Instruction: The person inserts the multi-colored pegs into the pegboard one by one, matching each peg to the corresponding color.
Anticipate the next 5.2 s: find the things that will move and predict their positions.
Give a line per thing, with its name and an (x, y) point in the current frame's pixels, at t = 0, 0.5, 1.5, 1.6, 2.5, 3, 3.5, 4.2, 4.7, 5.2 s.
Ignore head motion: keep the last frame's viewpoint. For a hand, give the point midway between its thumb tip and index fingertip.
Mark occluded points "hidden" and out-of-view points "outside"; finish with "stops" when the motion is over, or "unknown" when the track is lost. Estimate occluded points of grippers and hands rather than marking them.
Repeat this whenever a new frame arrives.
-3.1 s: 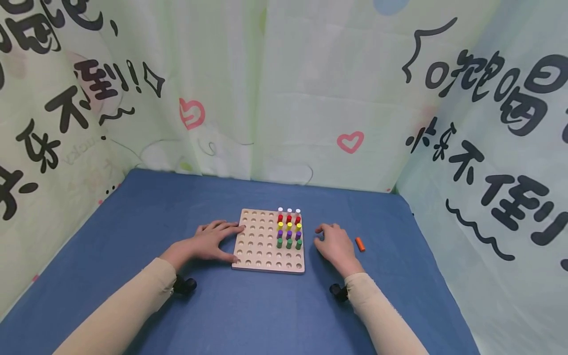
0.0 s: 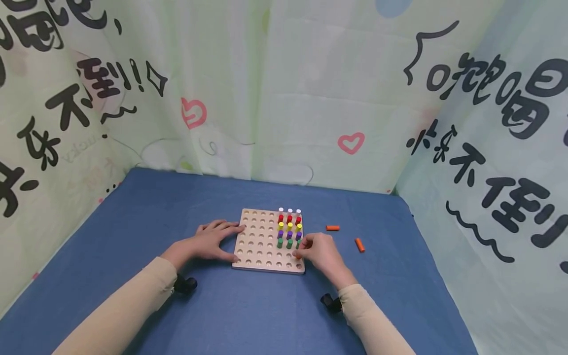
orange peg: (359, 245) (359, 245) hidden hidden (354, 244) (343, 243) (321, 247) (300, 243) (289, 252) (289, 254)
right hand: (304, 252) (306, 250) (348, 237) (352, 236) (358, 243) (347, 243) (332, 240) (312, 239) (303, 248) (298, 250)

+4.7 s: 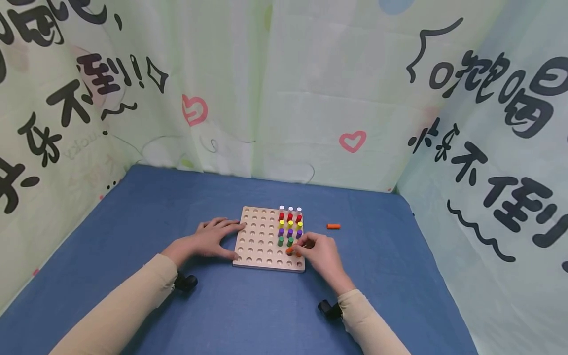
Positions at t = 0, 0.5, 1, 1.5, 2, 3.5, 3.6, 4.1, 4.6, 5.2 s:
orange peg: (334, 226) (334, 226) (334, 226) (334, 226) hidden (318, 235) (317, 234) (309, 229) (288, 238) hidden
right hand: (303, 246) (298, 248) (303, 245) (317, 234) (330, 227) (323, 236) (321, 235) (313, 229) (299, 234) unknown

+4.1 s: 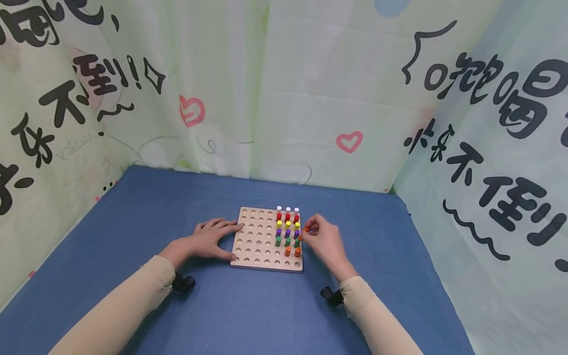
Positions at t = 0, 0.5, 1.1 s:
orange peg: (307, 230) (286, 239) hidden
right hand: (311, 230) (297, 234) unknown

